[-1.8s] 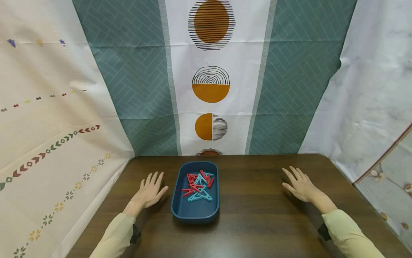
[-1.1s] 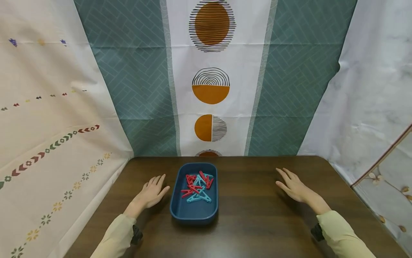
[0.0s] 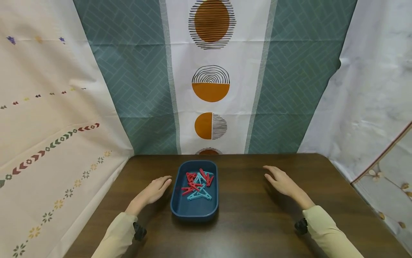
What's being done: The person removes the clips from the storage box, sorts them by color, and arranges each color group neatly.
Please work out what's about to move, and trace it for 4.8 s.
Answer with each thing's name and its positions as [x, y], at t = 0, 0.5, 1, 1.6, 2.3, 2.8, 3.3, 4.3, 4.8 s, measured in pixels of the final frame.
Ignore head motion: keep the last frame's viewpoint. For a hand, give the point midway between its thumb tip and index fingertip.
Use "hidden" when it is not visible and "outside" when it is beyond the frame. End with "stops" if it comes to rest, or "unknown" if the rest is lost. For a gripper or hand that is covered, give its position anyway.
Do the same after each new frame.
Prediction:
red plastic clip: [196, 187] [196, 187] [196, 187] [196, 187] [196, 187] [196, 187] [196, 187] [195, 186] [197, 178]
left hand: [169, 178] [170, 183] [173, 185] stops
right hand: [263, 171] [256, 173] [247, 174] [234, 170] [217, 176] [206, 182] [199, 185] [197, 191] [198, 181]

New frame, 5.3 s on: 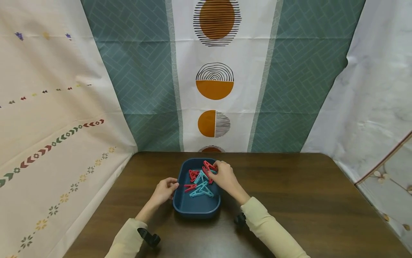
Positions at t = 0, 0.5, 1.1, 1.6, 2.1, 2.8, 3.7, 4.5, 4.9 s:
red plastic clip: [209, 166] [220, 164] [232, 165] [238, 171] [242, 174] [242, 173] hidden [243, 176] [243, 176]
right hand: [209, 171] [218, 169] [230, 170] [236, 177] [239, 180] [238, 178] [223, 167] [207, 175] [207, 177]

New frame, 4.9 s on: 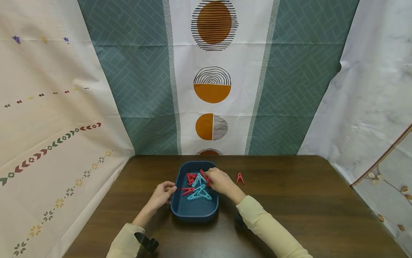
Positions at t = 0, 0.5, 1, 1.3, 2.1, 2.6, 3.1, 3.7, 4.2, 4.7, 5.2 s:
red plastic clip: [208, 182] [207, 184] hidden hidden [200, 171] [205, 170] [216, 165] [238, 166] [248, 170] [250, 174] [250, 174]
right hand: [205, 180] [205, 182] [205, 180] [203, 180] [197, 173] [202, 171] [214, 164] [235, 166] [244, 171] [247, 178] [247, 179]

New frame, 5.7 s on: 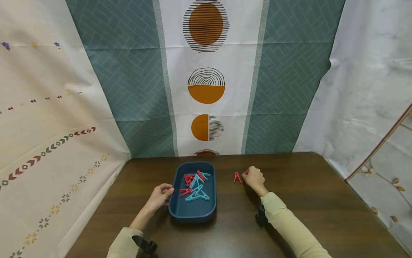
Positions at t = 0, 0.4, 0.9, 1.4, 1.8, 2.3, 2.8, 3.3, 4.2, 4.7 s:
right hand: [243, 177] [243, 173] [237, 167] [230, 166] [225, 167] [216, 168] [208, 171] [199, 178] [193, 181] [192, 180]

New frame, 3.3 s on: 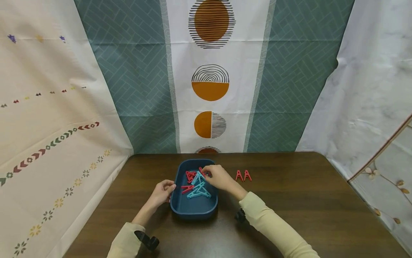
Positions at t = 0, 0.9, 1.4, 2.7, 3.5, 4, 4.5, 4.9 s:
red plastic clip: [190, 174] [190, 174] [190, 174] [187, 173] [187, 173] [188, 172] [195, 166] [210, 164]
right hand: [201, 175] [195, 178] [194, 177] [186, 175] [187, 177] [189, 176] [197, 171] [212, 167]

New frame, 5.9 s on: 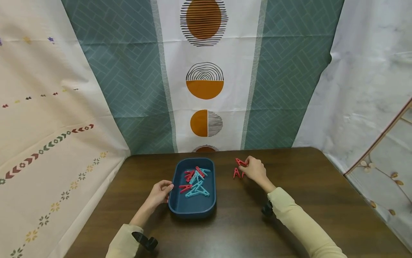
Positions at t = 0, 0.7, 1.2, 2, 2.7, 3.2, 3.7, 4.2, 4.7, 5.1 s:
red plastic clip: [241, 163] [254, 170] stops
right hand: [241, 167] [254, 176] [253, 178] [253, 173] [237, 169] [226, 166] [211, 164] [202, 165] [197, 169] [196, 172]

